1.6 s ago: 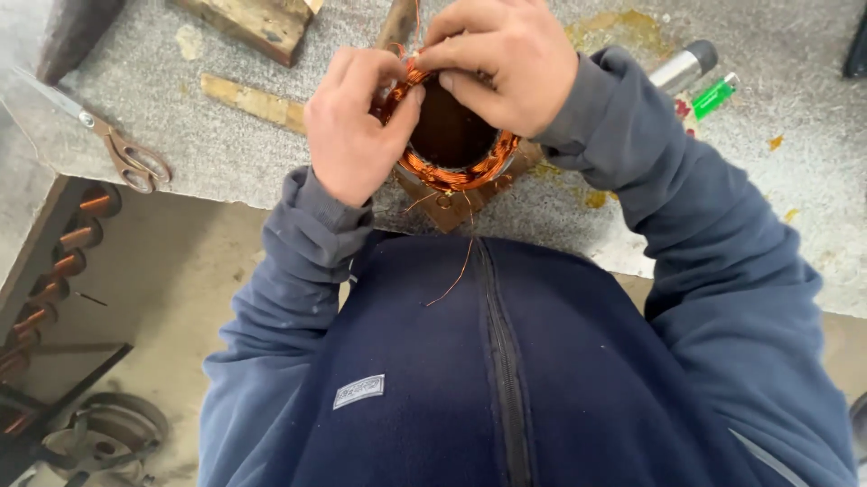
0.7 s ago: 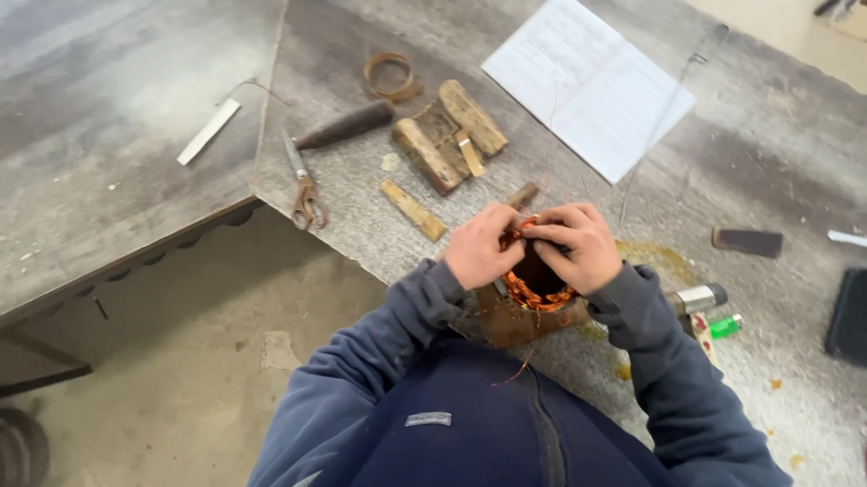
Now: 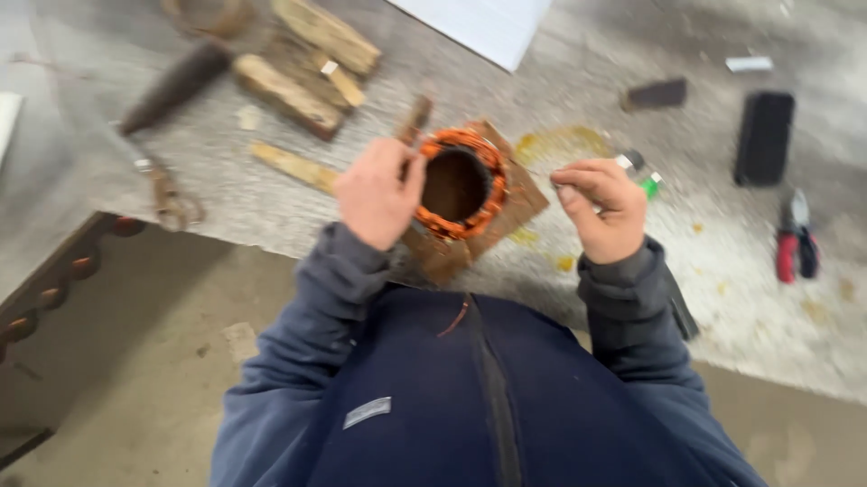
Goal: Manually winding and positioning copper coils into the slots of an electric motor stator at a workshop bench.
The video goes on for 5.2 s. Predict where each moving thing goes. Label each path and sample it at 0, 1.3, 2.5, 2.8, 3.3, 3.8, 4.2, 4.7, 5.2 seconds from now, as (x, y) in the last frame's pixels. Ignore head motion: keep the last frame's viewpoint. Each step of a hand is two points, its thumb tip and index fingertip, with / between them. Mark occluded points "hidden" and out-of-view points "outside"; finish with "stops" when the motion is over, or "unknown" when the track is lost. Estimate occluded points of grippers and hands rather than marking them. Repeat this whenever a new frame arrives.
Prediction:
stator with copper windings: (457, 184) (466, 182) (445, 187) (454, 176) (464, 173) (436, 161) stops
left hand: (422, 156)/(408, 161) (401, 247)/(388, 223) (446, 291)/(469, 254) (467, 234)/(469, 227) (469, 213)/(469, 172) (493, 220)/(495, 209) (483, 222)/(494, 210) (467, 238)/(485, 223) (467, 229)/(475, 218)
right hand: (564, 191)/(559, 178) (498, 148)/(513, 145) (556, 336)/(548, 336) (498, 275)/(502, 269) (473, 219)/(480, 214) (603, 274)/(613, 259) (523, 252)/(528, 246) (500, 192)/(512, 187) (485, 234)/(485, 227)

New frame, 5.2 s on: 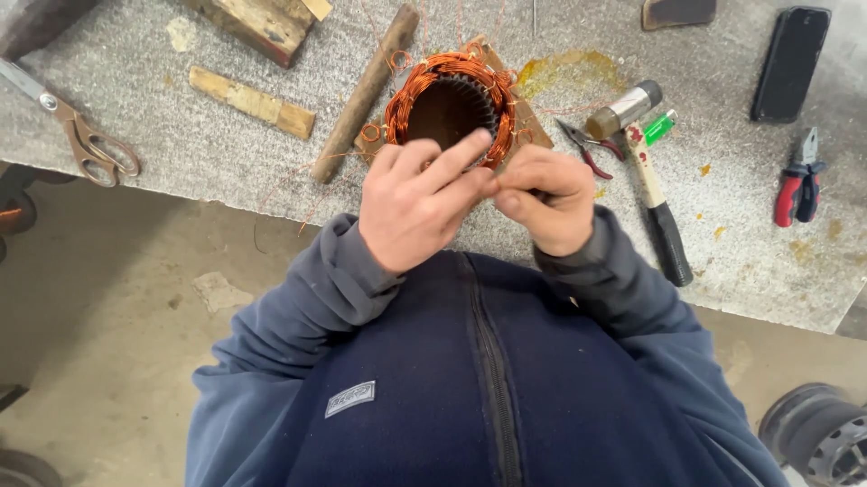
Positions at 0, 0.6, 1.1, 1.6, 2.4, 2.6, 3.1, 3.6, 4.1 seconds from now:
stator with copper windings: (450, 114) (458, 122) (455, 111) (459, 112) (460, 120) (463, 123) (467, 120) (464, 130) (464, 130)
left hand: (477, 192)/(487, 179) (462, 184)/(463, 177) (462, 180)/(459, 170) (453, 185)/(460, 162) (463, 192)/(465, 176) (473, 189)/(474, 174) (471, 193)/(470, 185) (492, 263)/(504, 258) (504, 235)/(514, 221)
right hand: (498, 198)/(498, 189) (471, 204)/(466, 188) (491, 192)/(502, 184) (477, 202)/(485, 189) (492, 200)/(495, 182) (490, 209)/(503, 187) (502, 195)/(490, 179) (584, 142)/(582, 134) (631, 155)/(642, 156)

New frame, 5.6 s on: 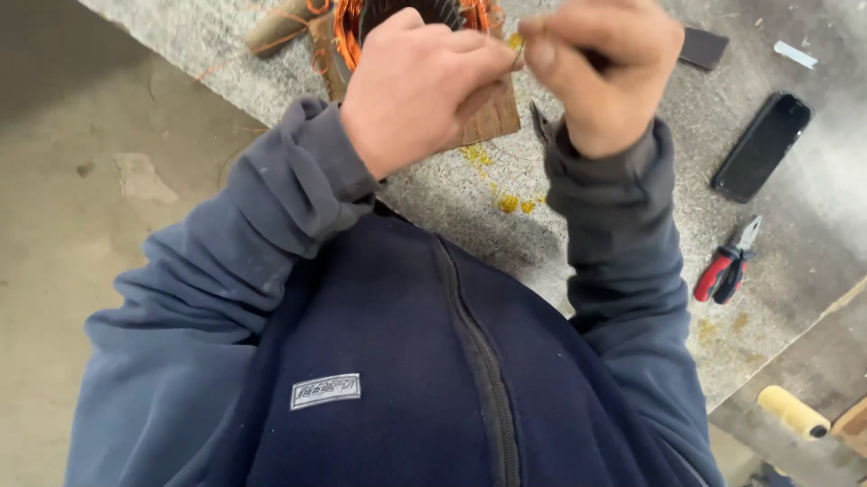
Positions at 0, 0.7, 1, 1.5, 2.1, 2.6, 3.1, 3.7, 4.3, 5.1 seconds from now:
stator with copper windings: (413, 27) (406, 24) (404, 25) (401, 48) (401, 46) (399, 39) (393, 37) (395, 45) (400, 49) (409, 72)
left hand: (501, 93)/(512, 69) (472, 69)/(466, 58) (464, 69)/(467, 63) (457, 80)/(463, 61) (472, 69)/(475, 46) (464, 57)/(473, 37) (460, 57)/(470, 39) (463, 67)/(464, 49) (458, 76)/(466, 56) (427, 71)/(451, 68)
right hand: (532, 58)/(534, 49) (517, 33)/(515, 13) (494, 99)/(491, 89) (510, 89)/(478, 48) (518, 85)/(481, 46) (500, 85)/(476, 46) (515, 88)/(471, 46) (506, 86)/(475, 43) (547, 87)/(516, 58) (578, 140)/(573, 127)

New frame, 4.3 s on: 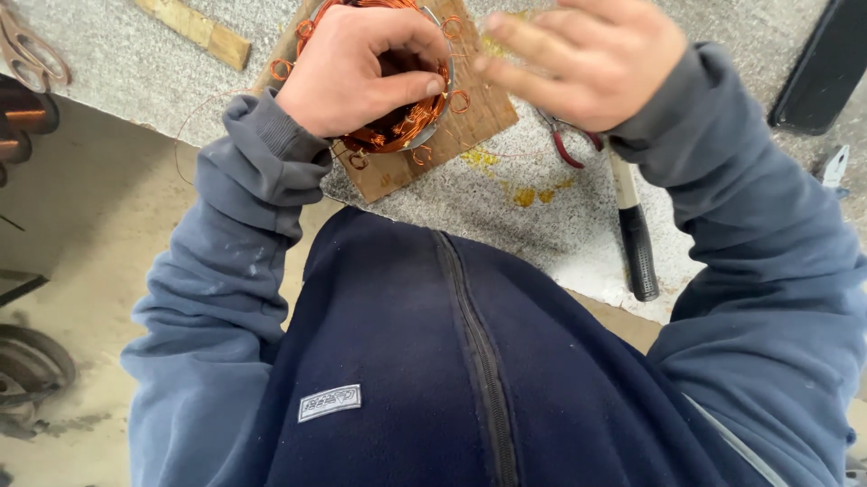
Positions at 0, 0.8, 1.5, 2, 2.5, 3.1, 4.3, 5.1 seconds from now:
stator with copper windings: (379, 76) (394, 94) (411, 96) stops
left hand: (438, 84)/(441, 63) (406, 89)/(431, 78) (439, 92)/(463, 83) (445, 83)/(430, 76) (247, 12)/outside outside (311, 151)/(303, 144) (277, 140)/(263, 123)
right hand: (532, 65)/(488, 49) (588, 107)/(577, 97) (579, 119)/(574, 106) (579, 119)/(573, 110) (557, 123)/(548, 109) (492, 154)/(492, 137) (472, 259)/(464, 247) (311, 126)/(302, 91)

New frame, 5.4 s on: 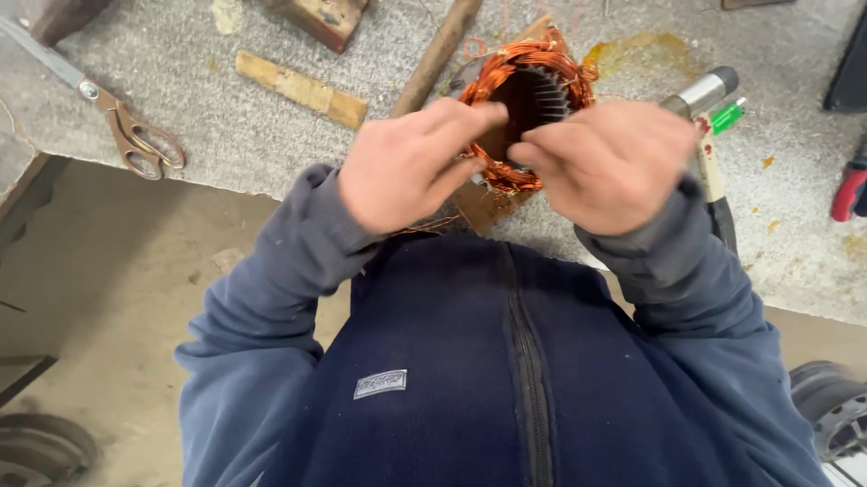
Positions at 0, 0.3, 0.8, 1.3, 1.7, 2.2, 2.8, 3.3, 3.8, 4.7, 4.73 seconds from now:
stator with copper windings: (526, 115) (526, 115) (526, 115) (523, 123) (538, 131) (532, 129) (531, 115) (538, 118) (527, 120) (513, 128) (512, 128)
left hand: (482, 156)/(490, 108) (496, 144)/(497, 140) (497, 158)/(530, 142) (484, 153)/(496, 142) (499, 139)/(525, 130) (496, 138)/(502, 127) (475, 152)/(460, 103) (466, 144)/(471, 106) (476, 152)/(473, 130) (471, 140)/(470, 140) (468, 141)/(468, 139)
right hand: (520, 139)/(548, 134) (646, 176)/(666, 166) (563, 194)/(568, 173) (511, 140)/(513, 139) (559, 135)/(569, 121) (560, 128)/(549, 101) (520, 168)/(489, 133) (502, 164)/(494, 150) (502, 161)/(489, 151) (666, 146)/(678, 137) (660, 140)/(672, 124)

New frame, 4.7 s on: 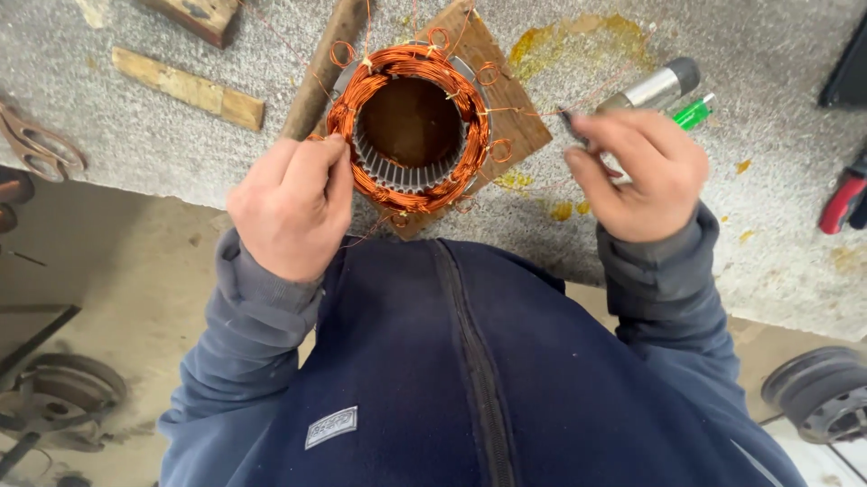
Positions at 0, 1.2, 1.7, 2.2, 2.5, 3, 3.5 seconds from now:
left hand: (343, 148)/(337, 147) (382, 85)/(433, 44) (291, 96)/(319, 76) (380, 13)/outside (316, 31)/(335, 19) (415, 30)/(401, 18) (397, 36)/(376, 32)
right hand: (576, 143)/(586, 126) (562, 158)/(571, 154) (569, 155)/(580, 152) (560, 170)/(570, 167) (567, 176)/(576, 171) (566, 184)/(572, 183) (565, 182)/(570, 180)

